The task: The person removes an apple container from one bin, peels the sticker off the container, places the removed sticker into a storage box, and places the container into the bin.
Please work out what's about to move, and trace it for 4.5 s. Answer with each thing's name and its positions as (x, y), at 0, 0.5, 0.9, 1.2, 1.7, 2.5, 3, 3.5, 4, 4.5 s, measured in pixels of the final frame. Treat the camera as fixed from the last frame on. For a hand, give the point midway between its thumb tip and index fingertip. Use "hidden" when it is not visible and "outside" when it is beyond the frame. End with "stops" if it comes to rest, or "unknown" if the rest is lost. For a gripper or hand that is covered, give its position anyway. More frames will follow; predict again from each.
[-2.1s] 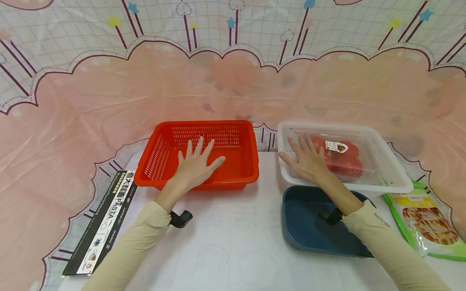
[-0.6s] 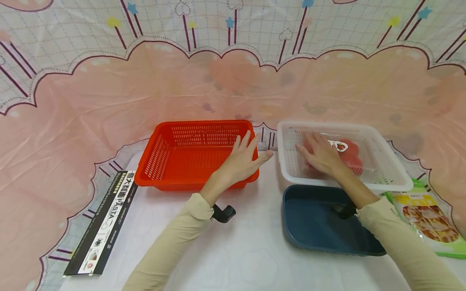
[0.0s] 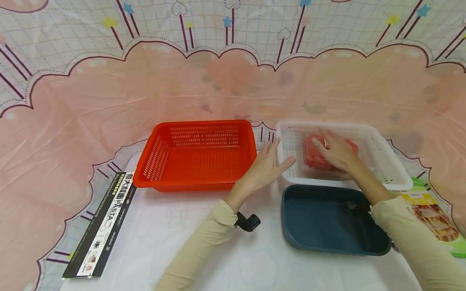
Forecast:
right hand: (311, 133) (327, 131) (336, 130) (343, 131) (356, 141) (352, 147) (352, 145) (359, 140) (367, 141) (368, 142)

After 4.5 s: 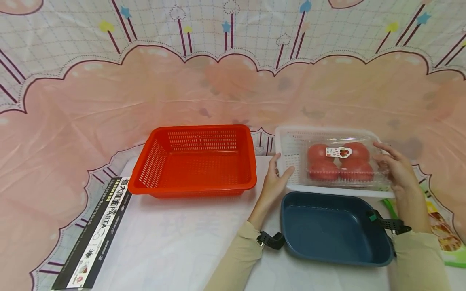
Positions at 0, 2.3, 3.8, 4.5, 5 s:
clear plastic container of red fruit: (343, 162) (346, 162) (345, 169) (342, 170) (333, 168)
left hand: (281, 159) (280, 158) (275, 154) (292, 153) (286, 147)
right hand: (368, 149) (377, 146) (380, 152) (375, 152) (365, 152)

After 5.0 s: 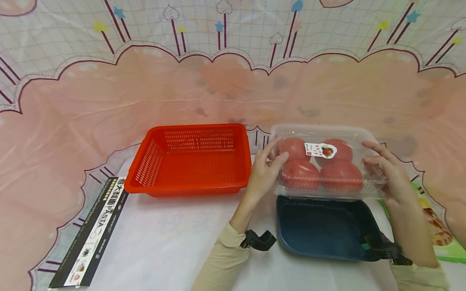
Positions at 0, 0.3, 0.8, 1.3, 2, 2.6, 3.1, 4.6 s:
clear plastic container of red fruit: (325, 165) (316, 164) (294, 173) (272, 185) (251, 201) (234, 213) (217, 226) (204, 234)
white fruit label sticker: (320, 150) (313, 150) (292, 159) (272, 170) (251, 186) (234, 197) (219, 209) (205, 219)
left hand: (280, 145) (273, 143) (256, 153) (236, 166) (215, 186) (199, 197) (187, 209) (176, 218)
right hand: (358, 150) (350, 151) (327, 160) (305, 171) (284, 186) (265, 196) (248, 207) (233, 215)

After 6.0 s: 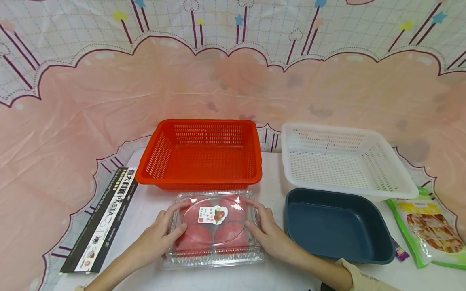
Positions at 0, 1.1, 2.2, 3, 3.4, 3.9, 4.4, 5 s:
left hand: (185, 214) (184, 198) stops
right hand: (240, 212) (239, 208) (193, 215) (195, 214) stops

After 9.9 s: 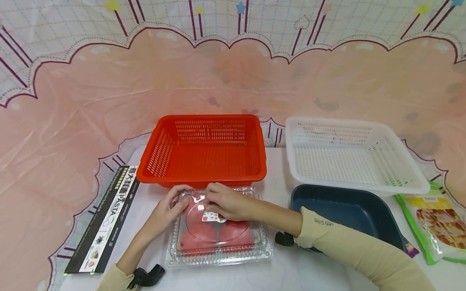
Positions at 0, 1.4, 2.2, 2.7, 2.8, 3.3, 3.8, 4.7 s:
white fruit label sticker: (213, 217) (213, 217) (215, 216) (216, 215) (216, 215) (216, 214) (224, 209) (316, 216)
right hand: (201, 210) (201, 211) (202, 209) (203, 208) (203, 209) (203, 208) (209, 202) (299, 209)

